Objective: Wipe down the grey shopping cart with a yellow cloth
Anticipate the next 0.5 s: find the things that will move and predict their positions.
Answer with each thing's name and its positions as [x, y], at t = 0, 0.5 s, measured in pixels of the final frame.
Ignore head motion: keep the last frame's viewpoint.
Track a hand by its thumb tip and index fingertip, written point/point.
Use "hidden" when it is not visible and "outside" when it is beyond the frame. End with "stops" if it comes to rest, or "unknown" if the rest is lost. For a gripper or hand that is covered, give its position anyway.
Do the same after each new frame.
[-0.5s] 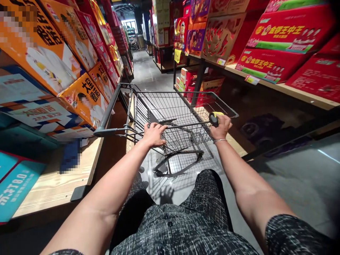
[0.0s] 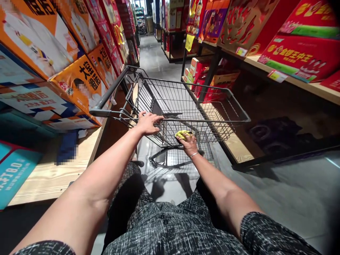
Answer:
yellow cloth: [182, 135] [194, 129]
left hand: [158, 129]/[163, 119] [154, 121]/[157, 117]
right hand: [184, 142]/[178, 139] [194, 134]/[188, 131]

